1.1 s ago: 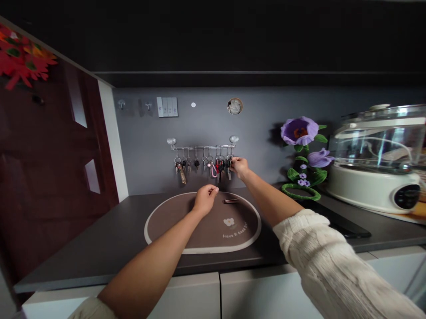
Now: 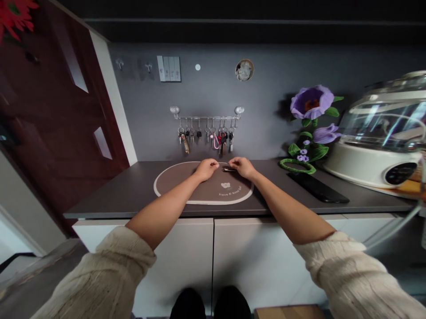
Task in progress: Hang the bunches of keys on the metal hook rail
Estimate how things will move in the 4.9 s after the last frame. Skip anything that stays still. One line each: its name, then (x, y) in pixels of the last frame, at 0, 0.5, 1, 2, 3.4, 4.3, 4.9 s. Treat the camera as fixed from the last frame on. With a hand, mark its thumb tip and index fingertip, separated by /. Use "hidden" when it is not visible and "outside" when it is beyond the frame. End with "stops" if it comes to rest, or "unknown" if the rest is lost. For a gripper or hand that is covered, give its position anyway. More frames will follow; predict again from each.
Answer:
key bunch with reddish-brown fob: (229, 169) (227, 170) (225, 167) (230, 159) (239, 133) (235, 134) (235, 134)
left hand: (218, 165)/(219, 167) (218, 168)/(220, 169) (219, 167)/(220, 167) (223, 162)/(223, 163) (223, 162)/(222, 164) (214, 157)/(211, 150) (198, 187)/(179, 154)
right hand: (229, 165)/(229, 165) (226, 170)/(224, 169) (225, 168)/(226, 168) (233, 153)/(232, 153) (240, 124)/(238, 127) (233, 139)/(233, 136) (219, 183)/(231, 153)

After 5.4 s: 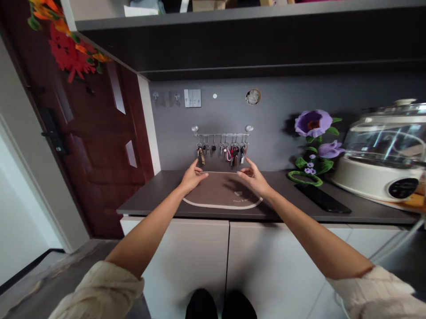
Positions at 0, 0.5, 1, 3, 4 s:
key bunch with bronze fob: (201, 155) (202, 157) (205, 151) (197, 183) (197, 183)
key bunch with black-headed key: (204, 149) (204, 151) (208, 148) (205, 183) (205, 183)
small silver key bunch: (208, 151) (208, 151) (211, 149) (209, 184) (209, 184)
key with round black head: (214, 148) (214, 148) (215, 149) (214, 181) (214, 181)
key bunch with pink loop: (228, 154) (228, 154) (228, 154) (225, 150) (224, 179)
key bunch with red tag and black strap: (235, 153) (235, 153) (234, 149) (235, 182) (235, 182)
key bunch with silver fob: (242, 154) (242, 151) (239, 149) (236, 184) (236, 184)
left hand: (208, 174)/(197, 159) (210, 150)/(199, 147) (216, 147)/(205, 147) (202, 174)/(198, 179) (197, 172)/(197, 175)
right hand: (240, 174)/(246, 158) (236, 149)/(248, 146) (229, 148)/(242, 146) (218, 153)/(229, 151) (217, 177)/(222, 176)

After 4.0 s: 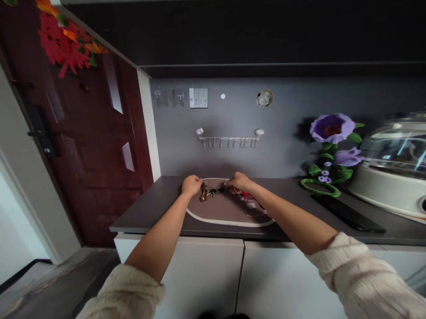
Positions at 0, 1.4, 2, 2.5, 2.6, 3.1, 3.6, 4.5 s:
key bunch with pink loop: (233, 189) (238, 196) stops
left hand: (202, 180)/(202, 182) (203, 164)/(200, 171) (198, 180)/(199, 180) (201, 181)/(202, 183) (201, 181)/(202, 182) (202, 177)/(204, 177) (205, 177)/(205, 179) (204, 173)/(204, 175)
right hand: (224, 186)/(231, 185) (231, 160)/(228, 172) (211, 183)/(210, 183) (208, 184)/(207, 185) (208, 184)/(207, 184) (209, 179)/(207, 179) (207, 177)/(207, 177) (208, 173)/(208, 174)

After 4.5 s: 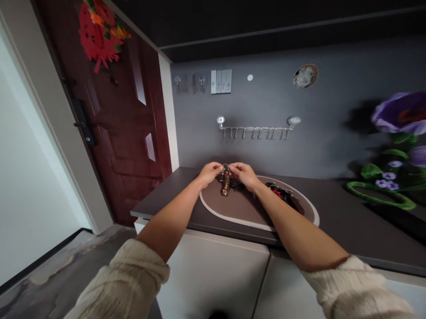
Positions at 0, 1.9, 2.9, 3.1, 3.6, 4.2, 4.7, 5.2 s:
key bunch with bronze fob: (226, 182) (225, 152) stops
key bunch with black-headed key: (231, 187) (231, 187) (231, 187) (231, 187) (231, 187) (231, 185) (231, 181) (231, 178)
left hand: (224, 167)/(224, 168) (215, 164)/(217, 166) (224, 173)/(226, 174) (226, 179)/(228, 179) (231, 182)/(231, 183) (230, 178)/(230, 180) (231, 173)/(231, 175) (230, 170)/(230, 172)
right hand: (229, 167)/(228, 168) (227, 140)/(225, 142) (232, 160)/(230, 160) (236, 174)/(233, 173) (238, 181)/(234, 181) (238, 181)/(235, 181) (236, 179)/(233, 178) (233, 174)/(233, 173)

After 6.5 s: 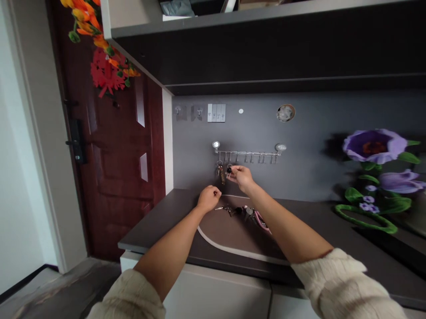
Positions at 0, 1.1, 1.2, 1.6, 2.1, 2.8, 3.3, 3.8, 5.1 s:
small silver key bunch: (230, 211) (230, 211) (230, 211) (230, 211) (230, 211) (230, 211) (227, 209) (226, 206) (229, 196)
left hand: (220, 193)/(221, 195) (218, 191)/(219, 193) (218, 191)/(219, 193) (218, 191)/(219, 193) (222, 200)/(222, 200) (226, 204)/(224, 205) (226, 202)/(226, 204) (226, 197)/(226, 198) (228, 189)/(227, 189)
right hand: (232, 168)/(232, 168) (227, 164)/(227, 164) (227, 164)/(227, 164) (230, 169)/(229, 168) (234, 193)/(232, 193) (232, 204)/(230, 204) (231, 204)/(230, 204) (232, 204)/(229, 203) (231, 190)/(230, 192)

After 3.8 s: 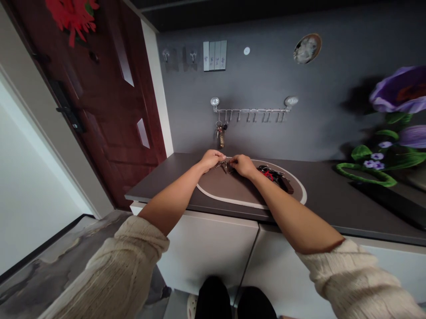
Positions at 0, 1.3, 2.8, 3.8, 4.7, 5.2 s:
small silver key bunch: (225, 165) (228, 155) (230, 127) (231, 130) stops
left hand: (226, 157)/(226, 159) (228, 148)/(227, 149) (226, 153)/(226, 157) (225, 154)/(225, 156) (235, 172)/(235, 171) (231, 165)/(232, 167)
right hand: (232, 164)/(229, 163) (230, 149)/(230, 152) (235, 121)/(233, 121) (238, 128)/(235, 128) (247, 159)/(244, 160) (245, 161)/(241, 162)

